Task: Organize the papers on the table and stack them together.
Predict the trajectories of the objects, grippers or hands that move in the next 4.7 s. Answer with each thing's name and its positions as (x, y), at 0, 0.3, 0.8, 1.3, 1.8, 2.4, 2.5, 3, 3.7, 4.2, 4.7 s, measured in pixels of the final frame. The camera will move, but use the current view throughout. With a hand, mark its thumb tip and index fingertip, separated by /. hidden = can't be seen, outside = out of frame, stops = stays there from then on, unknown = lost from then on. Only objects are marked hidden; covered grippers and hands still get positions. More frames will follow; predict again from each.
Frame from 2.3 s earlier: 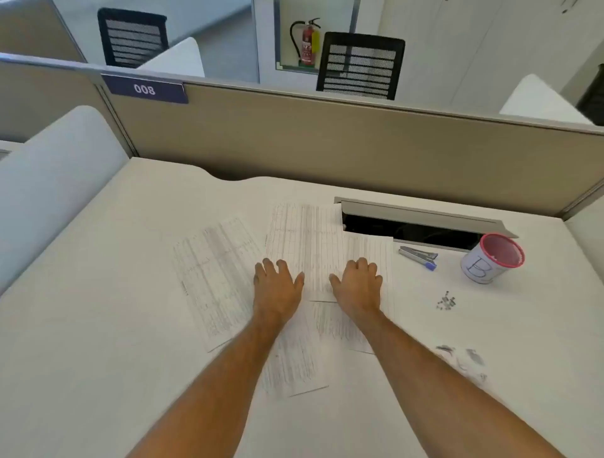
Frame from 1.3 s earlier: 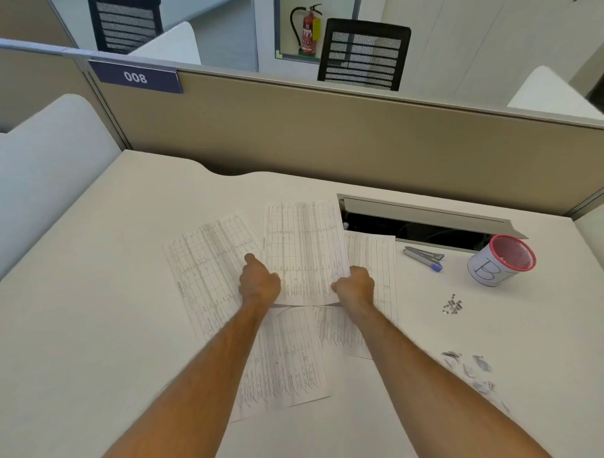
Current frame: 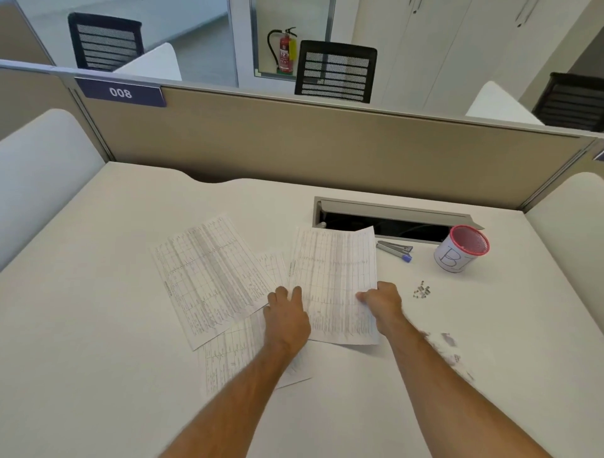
printed paper sheet: (334, 284) (333, 285) (333, 287) (334, 282) (350, 220) (300, 238) (283, 253) (248, 276) (248, 279) (262, 277) (284, 310)
printed paper sheet: (211, 280) (211, 280) (211, 280) (211, 280) (212, 279) (229, 285) (219, 282) hidden hidden hidden hidden
left hand: (302, 308)/(297, 286) (301, 313)/(300, 292) (300, 314)/(300, 292) (302, 313)/(299, 291) (289, 308)/(263, 285) (250, 343)/(252, 323) (215, 344)/(215, 319) (226, 305)/(213, 282) (232, 307)/(216, 284) (238, 301)/(193, 278) (247, 296)/(232, 289)
right hand: (359, 298)/(362, 291) (357, 296)/(375, 287) (354, 292)/(369, 290) (367, 282)/(365, 280) (389, 232)/(383, 228) (339, 243)/(339, 243) (323, 254)/(320, 253) (285, 265)/(280, 263) (279, 271)/(287, 264) (295, 279)/(293, 266) (316, 319)/(320, 302)

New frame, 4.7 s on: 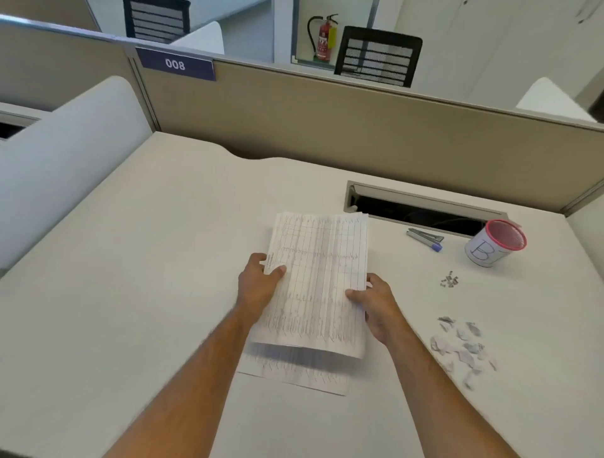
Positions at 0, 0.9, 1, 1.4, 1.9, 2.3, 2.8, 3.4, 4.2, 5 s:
printed paper sheet: (315, 281) (309, 322) (309, 322) (312, 321) (313, 318) (334, 294) (384, 242) (396, 239) (397, 234) (390, 239)
left hand: (282, 263)/(268, 256) (271, 299)/(251, 289) (277, 301)/(251, 287) (299, 297)/(267, 288) (298, 300)/(287, 293) (312, 279)/(316, 267) (339, 243)/(349, 230) (358, 238)/(364, 221) (330, 257)/(328, 246) (339, 243)/(318, 237)
right hand: (346, 293)/(350, 278) (330, 331)/(360, 304) (328, 332)/(359, 304) (327, 331)/(359, 300) (328, 331)/(363, 305) (355, 301)/(388, 296) (429, 254)/(433, 239) (429, 252)/(438, 236) (433, 214)/(430, 221) (421, 221)/(412, 225)

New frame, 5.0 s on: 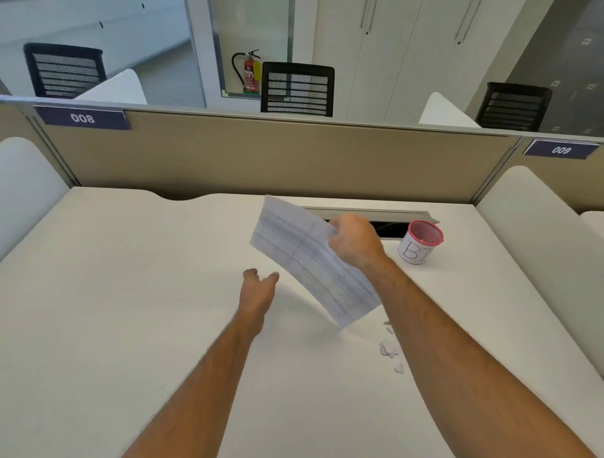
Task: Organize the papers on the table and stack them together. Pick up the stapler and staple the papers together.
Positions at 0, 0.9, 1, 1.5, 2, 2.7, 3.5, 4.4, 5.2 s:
printed paper sheet: (316, 260) (323, 246) (322, 243) (315, 289) (315, 294) (308, 295) (307, 315) (310, 338) (312, 342)
small silver and blue stapler: (363, 249) (363, 249) (363, 249) (363, 249) (363, 249) (354, 246) (339, 220) (291, 234) (284, 234)
left hand: (275, 271)/(255, 269) (287, 249)/(288, 239) (287, 247)/(286, 239) (281, 248)/(282, 247) (284, 262)/(286, 256) (277, 263)/(280, 257) (276, 280)/(280, 274) (280, 295)/(287, 290) (285, 298)/(292, 299)
right hand: (340, 238)/(332, 243) (344, 259)/(348, 247) (344, 259)/(347, 247) (339, 298)/(337, 285) (336, 300)/(336, 289) (354, 252)/(356, 237) (344, 214)/(344, 211) (289, 220)/(291, 220) (278, 225)/(281, 241)

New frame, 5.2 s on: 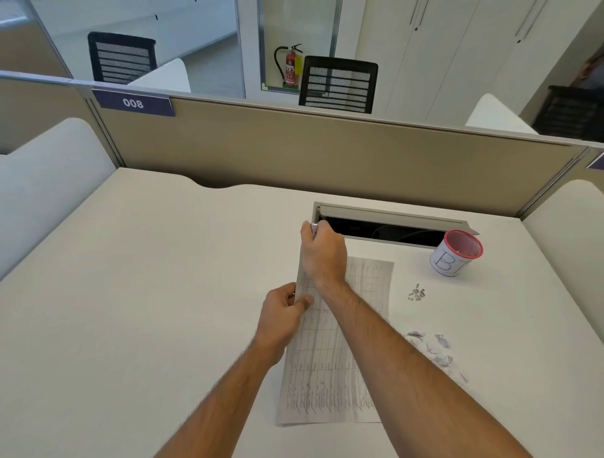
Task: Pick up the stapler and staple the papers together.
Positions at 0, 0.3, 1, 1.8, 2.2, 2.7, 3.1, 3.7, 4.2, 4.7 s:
printed paper sheet: (332, 344) (323, 348) (329, 351) (325, 350) (323, 336) (325, 323) (328, 320) (333, 321) (337, 322) (331, 325)
small silver and blue stapler: (313, 230) (315, 233) (316, 235) (354, 227) (367, 237) (377, 246) (382, 247) (384, 249) (386, 249) (403, 253)
left hand: (309, 296)/(315, 297) (308, 275)/(309, 280) (308, 288)/(315, 287) (305, 274)/(305, 276) (297, 271)/(296, 269) (300, 262)/(296, 264) (302, 261)/(297, 264) (299, 263)/(299, 266) (301, 264)/(302, 267) (302, 266)/(303, 269)
right hand: (308, 220)/(310, 237) (309, 223)/(311, 240) (311, 225)/(309, 244) (349, 211)/(343, 231) (362, 228)/(367, 234) (378, 250)/(374, 252) (383, 250)/(379, 248) (385, 250)/(378, 245) (389, 253)/(382, 246) (371, 247)/(369, 237)

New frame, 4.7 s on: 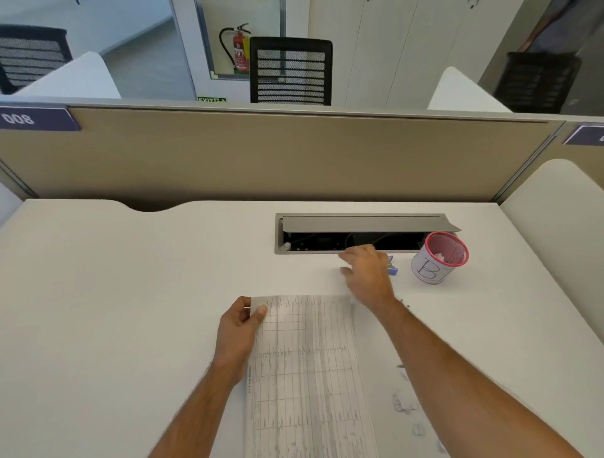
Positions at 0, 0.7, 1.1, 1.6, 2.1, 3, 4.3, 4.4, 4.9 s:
printed paper sheet: (307, 378) (298, 409) outside outside (292, 455) (317, 404) (278, 265) (266, 283) (259, 335)
small silver and blue stapler: (388, 267) (388, 267) (388, 267) (388, 267) (388, 267) (388, 267) (388, 267) (388, 267) (365, 266)
left hand: (265, 307)/(266, 310) (258, 321)/(260, 328) (233, 293)/(239, 316) (236, 296)/(245, 287) (256, 293)/(264, 291) (298, 293)/(278, 259) (215, 257)/(237, 255) (207, 257)/(227, 257) (215, 258)/(212, 279)
right hand: (345, 266)/(341, 252) (277, 316)/(269, 296) (218, 343)/(230, 310) (277, 326)/(265, 318) (298, 326)/(286, 315) (315, 288)/(301, 286) (248, 297)/(258, 278) (302, 275)/(298, 270) (371, 275)/(368, 262)

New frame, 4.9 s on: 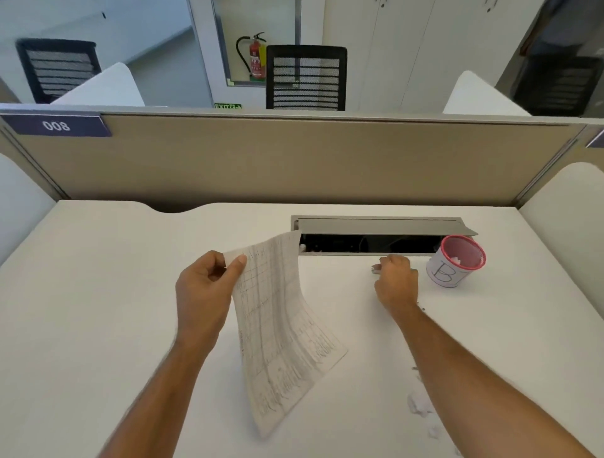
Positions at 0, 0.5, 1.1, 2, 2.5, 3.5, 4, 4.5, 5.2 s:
printed paper sheet: (278, 330) (297, 343) (332, 375) (301, 393) (285, 426) (294, 431) (293, 428) (301, 427) (300, 422)
small silver and blue stapler: (379, 269) (372, 265) (346, 282) (380, 295) (314, 341) (308, 336) (303, 340) (305, 330) (303, 335)
left hand: (238, 257)/(235, 277) (238, 279)/(241, 277) (272, 311)/(281, 304) (286, 297)/(295, 307) (283, 319)/(285, 330) (289, 324)/(295, 324) (286, 324)/(287, 327) (285, 325)/(281, 330) (283, 315)/(284, 324)
right hand: (385, 278)/(382, 265) (380, 272)/(377, 264) (349, 271)/(340, 267) (362, 301)/(366, 273) (309, 340)/(308, 327) (307, 335)/(301, 328) (311, 336)/(304, 338) (313, 333)/(306, 325) (306, 334)/(303, 320)

